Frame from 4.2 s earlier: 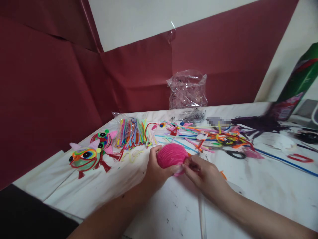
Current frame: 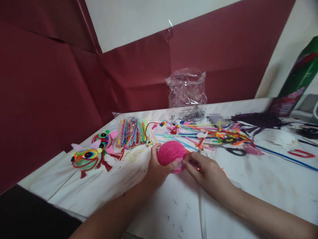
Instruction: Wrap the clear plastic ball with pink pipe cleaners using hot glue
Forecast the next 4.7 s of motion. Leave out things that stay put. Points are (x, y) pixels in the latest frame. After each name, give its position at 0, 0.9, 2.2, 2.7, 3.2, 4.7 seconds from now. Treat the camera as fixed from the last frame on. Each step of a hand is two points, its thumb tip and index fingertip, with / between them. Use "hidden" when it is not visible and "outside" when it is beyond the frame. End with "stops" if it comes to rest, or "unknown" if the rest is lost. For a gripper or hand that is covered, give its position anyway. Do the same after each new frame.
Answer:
plastic ball wrapped in pink pipe cleaners: (172, 157) (168, 155) (161, 151) (166, 154) hidden (167, 154)
white hot glue gun: hidden (202, 174) (209, 170) (212, 175) (221, 149) (214, 170)
bent orange pipe cleaner: hidden hidden hidden (182, 177) (204, 160) (208, 141)
left hand: (177, 162)/(162, 146) (167, 151)/(162, 145) (160, 147)/(156, 143) (164, 151)/(158, 147) unknown
right hand: (186, 161)/(187, 166) (196, 148)/(190, 146) (223, 182)/(216, 176) (214, 190)/(203, 176) (222, 160)/(221, 160) (218, 186)/(210, 174)

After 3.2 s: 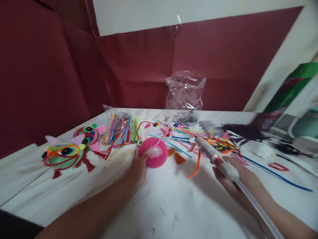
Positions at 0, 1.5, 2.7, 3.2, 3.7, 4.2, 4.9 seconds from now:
white hot glue gun: (217, 159) (206, 180) stops
bent orange pipe cleaner: (198, 169) (204, 149) stops
right hand: (217, 171)/(215, 170) (209, 198)/(202, 183) (209, 198)/(201, 181) (210, 199)/(202, 181) (205, 195)/(199, 181) (206, 197)/(200, 182) (205, 199)/(201, 181)

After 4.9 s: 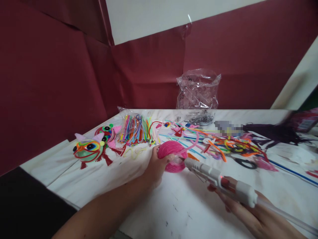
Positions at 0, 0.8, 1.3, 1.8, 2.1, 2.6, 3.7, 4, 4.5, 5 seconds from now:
white hot glue gun: (222, 181) (218, 187) (220, 185) (222, 181) stops
right hand: (220, 198)/(215, 181) (218, 199)/(218, 203) (218, 198)/(211, 188) (216, 194)/(215, 196) (217, 195)/(213, 190) (217, 194)/(214, 192) (218, 196)/(214, 185) (220, 199)/(213, 187) (220, 196)/(216, 190) (219, 195)/(222, 202)

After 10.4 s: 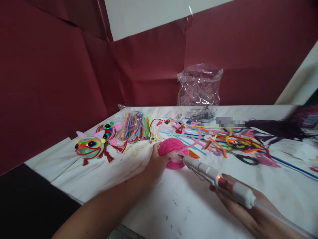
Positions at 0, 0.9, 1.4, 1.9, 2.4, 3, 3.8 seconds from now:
right hand: (217, 188)/(218, 197) (215, 191)/(218, 199) (216, 195)/(217, 200) (211, 195)/(213, 198) (214, 195)/(212, 196) (216, 190)/(218, 196) (215, 189)/(218, 196)

